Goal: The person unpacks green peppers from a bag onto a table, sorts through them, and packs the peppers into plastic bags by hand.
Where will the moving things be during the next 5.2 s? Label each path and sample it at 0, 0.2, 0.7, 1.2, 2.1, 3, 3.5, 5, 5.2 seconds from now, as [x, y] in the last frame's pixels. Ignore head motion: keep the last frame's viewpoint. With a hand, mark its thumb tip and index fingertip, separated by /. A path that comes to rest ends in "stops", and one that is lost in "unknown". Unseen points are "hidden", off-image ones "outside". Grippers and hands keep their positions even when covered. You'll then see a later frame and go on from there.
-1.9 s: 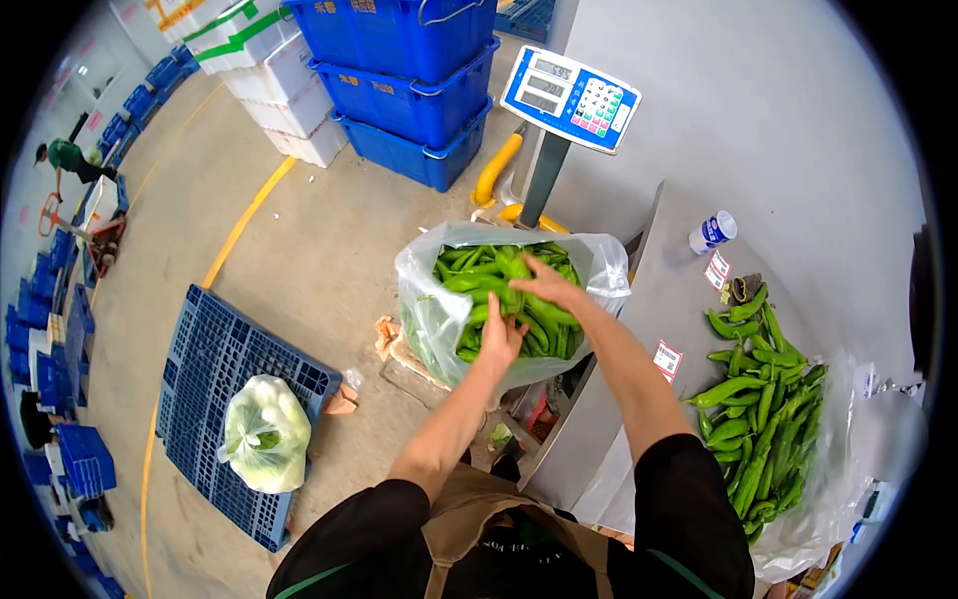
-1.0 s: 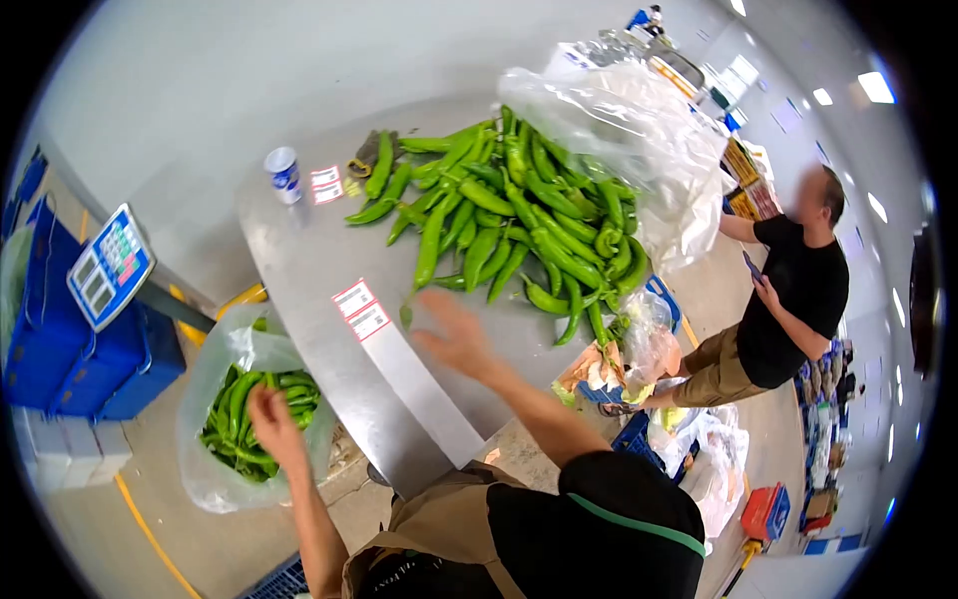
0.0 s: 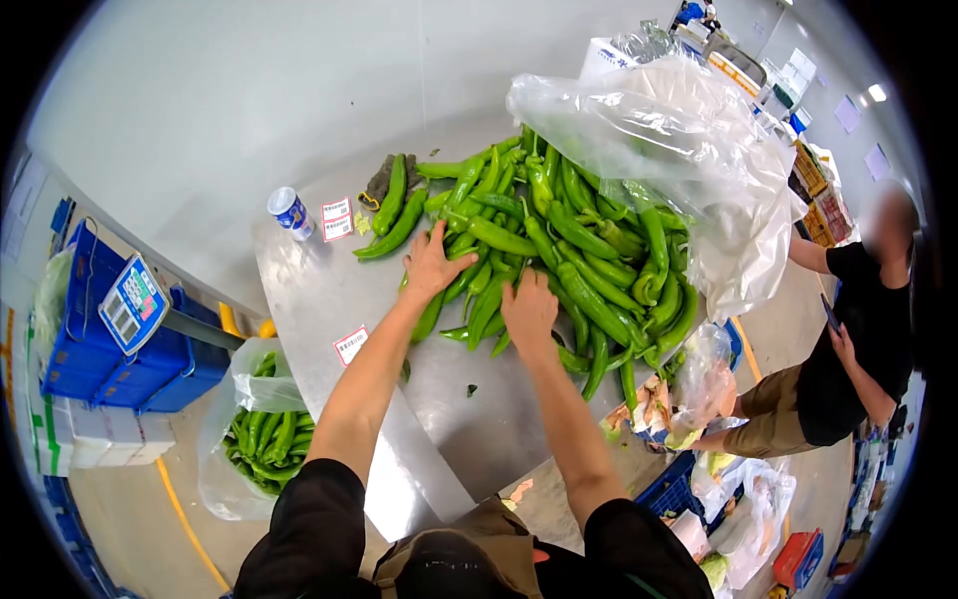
bunch of long green peppers: [472, 285] [479, 282] [487, 284] [494, 295] [475, 294] [482, 320] [488, 379] [243, 466] [242, 433]
left hand: [471, 258]/[441, 225] [479, 251]/[465, 251] [497, 295]/[489, 305] [490, 307]/[486, 317] [464, 270]/[415, 250] [495, 355]/[487, 335] [509, 430]/[495, 393] [268, 459]/[267, 457] [250, 429]/[259, 430]
right hand: [499, 290]/[527, 267] [507, 266]/[509, 268] [503, 320]/[501, 317] [510, 331]/[510, 333] [495, 319]/[536, 309] [498, 362]/[513, 325] [518, 430]/[526, 386] [264, 467]/[249, 435] [254, 419]/[256, 389]

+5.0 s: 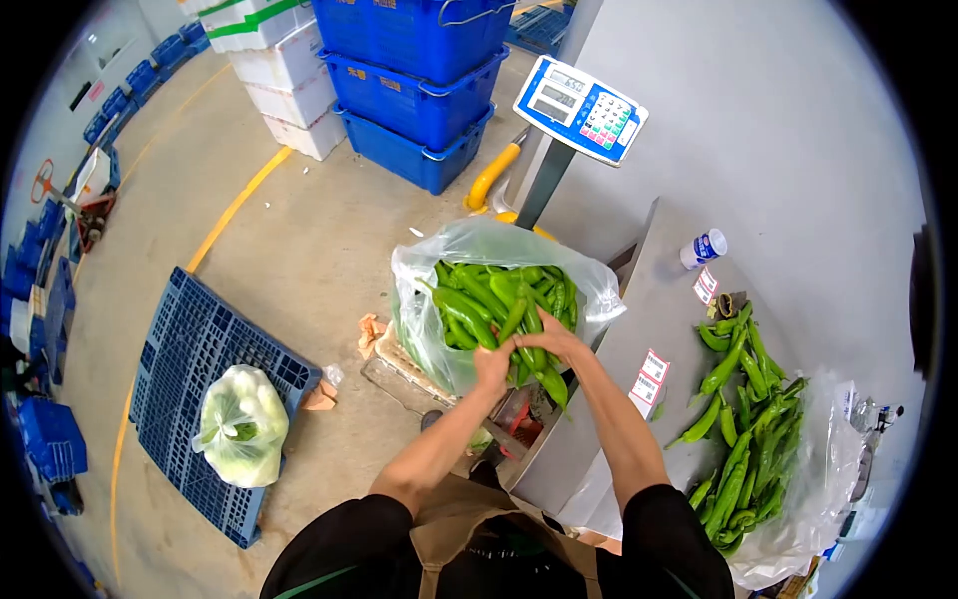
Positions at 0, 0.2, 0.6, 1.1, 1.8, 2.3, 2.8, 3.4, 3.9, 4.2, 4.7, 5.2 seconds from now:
bunch of long green peppers: [506, 319] [511, 289] [521, 300] [505, 297] hidden hidden hidden hidden hidden hidden hidden hidden
handful of green peppers: hidden hidden [729, 354] [729, 354] [729, 354] [729, 354] [753, 354] [611, 322] hidden hidden hidden hidden
handful of green peppers: hidden hidden hidden hidden [737, 425] [737, 425] [742, 411] [748, 390] [552, 380] [488, 296] [518, 283] hidden
left hand: [515, 337]/[506, 330] [511, 292]/[503, 297] [517, 295]/[494, 326] [400, 341]/[387, 330] [468, 374]/[467, 357] [723, 374]/[717, 357] [747, 372]/[738, 363] [633, 330]/[630, 328] [442, 266]/[430, 282] [444, 265]/[421, 262] [464, 285]/[438, 265] [666, 394]/[668, 378]
right hand: [517, 342]/[521, 301] [529, 295]/[544, 277] [581, 363]/[587, 353] [619, 330]/[629, 310] [681, 419]/[702, 398] [726, 442]/[758, 401] [730, 431]/[746, 409] [737, 410]/[756, 384] [541, 334]/[535, 339] [517, 268]/[518, 273] [525, 313]/[526, 308] [704, 513]/[735, 521]

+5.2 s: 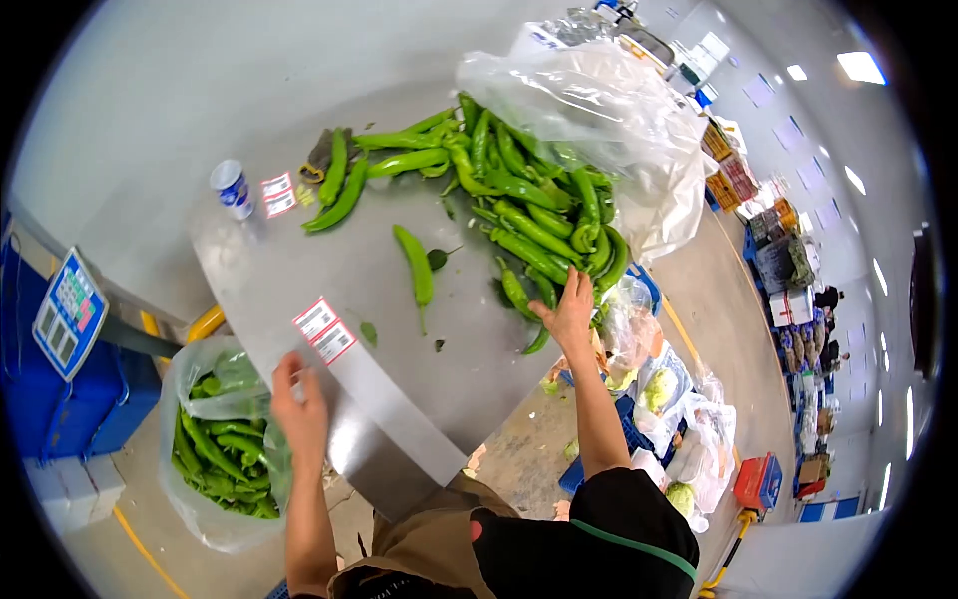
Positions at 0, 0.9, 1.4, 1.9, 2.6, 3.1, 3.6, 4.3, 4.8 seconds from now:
clear plastic bag of green peppers: [228, 445] [228, 445] [228, 445] [228, 445] [228, 445] [228, 445] [228, 445] [228, 421] [224, 454]
long green pepper: [416, 267] [428, 247] hidden hidden hidden hidden hidden hidden hidden
large bunch of green peppers: [576, 232] [576, 232] [591, 233] [581, 235] [583, 233] [409, 248] [212, 505] [202, 442] [202, 457]
left hand: [309, 372]/[295, 357] [446, 259]/[435, 253] [600, 241]/[582, 220] [574, 237]/[571, 222] [553, 257]/[554, 229] [386, 360]/[350, 288] [273, 520]/[244, 515] [207, 457]/[218, 462] [274, 558]/[278, 550]
right hand: [533, 305]/[572, 268] [628, 245]/[652, 244] [607, 241]/[597, 245] [594, 242]/[580, 240] [591, 247]/[600, 233] [457, 282]/[462, 224] [235, 494]/[212, 455] [262, 408]/[257, 377] [287, 410]/[289, 409]

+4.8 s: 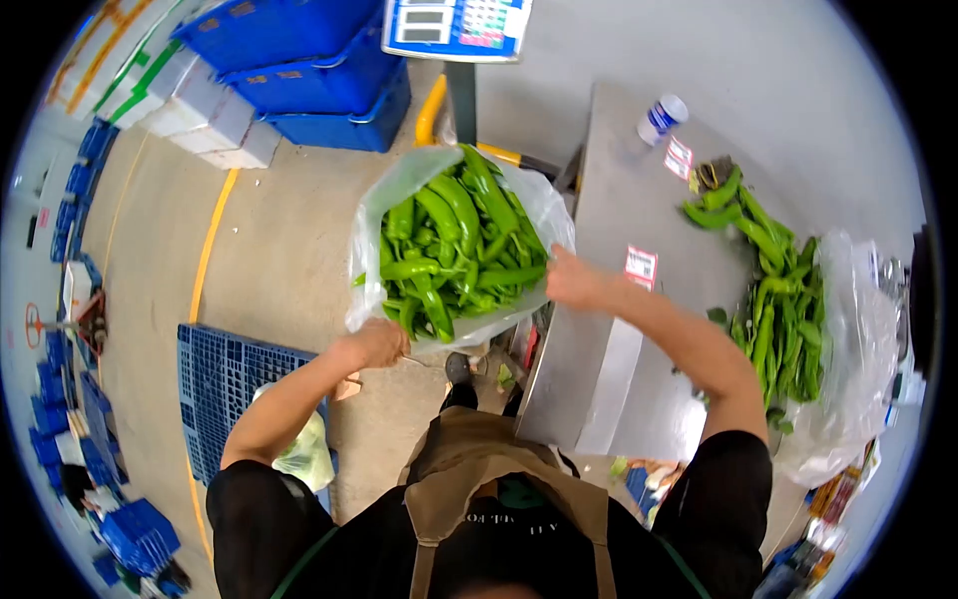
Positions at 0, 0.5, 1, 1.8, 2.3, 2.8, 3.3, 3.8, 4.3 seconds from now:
clear plastic bag of green peppers: [457, 250] [475, 260] [456, 251] stops
single green pepper: hidden [531, 434] [531, 434] [568, 454] [740, 501] [789, 379] [795, 381] stops
bundle of long green peppers: hidden hidden hidden hidden [740, 352] [740, 352] [749, 358] [758, 353] [759, 348]
left hand: [394, 357]/[402, 356] [425, 350]/[429, 349] [477, 388]/[492, 379] [395, 346]/[399, 339] [684, 407]/[684, 385] [740, 374]/[732, 366] [768, 372]/[759, 363] [783, 363]/[775, 349] [786, 365]/[779, 357]
right hand: [568, 290]/[567, 290] [722, 381]/[725, 372] [581, 465]/[583, 468] [559, 448]/[560, 453] [726, 495]/[744, 487] [776, 385]/[787, 374] [790, 383]/[792, 376] [800, 380]/[796, 363] [790, 376]/[788, 363]

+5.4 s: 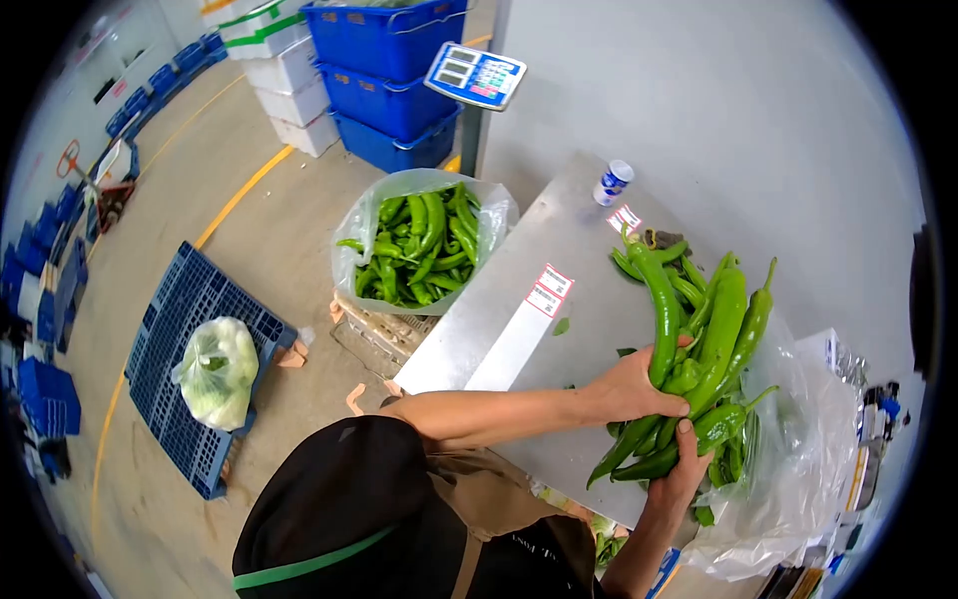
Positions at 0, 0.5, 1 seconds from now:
single green pepper: [716, 428] [475, 263] [446, 244]
bundle of long green peppers: [696, 367] [446, 254] [425, 253]
left hand: [683, 409]/[686, 343] [434, 257]/[426, 227] [432, 236]/[433, 227]
right hand: [684, 425]/[700, 399] [440, 270]/[450, 255] [437, 231]/[454, 236]

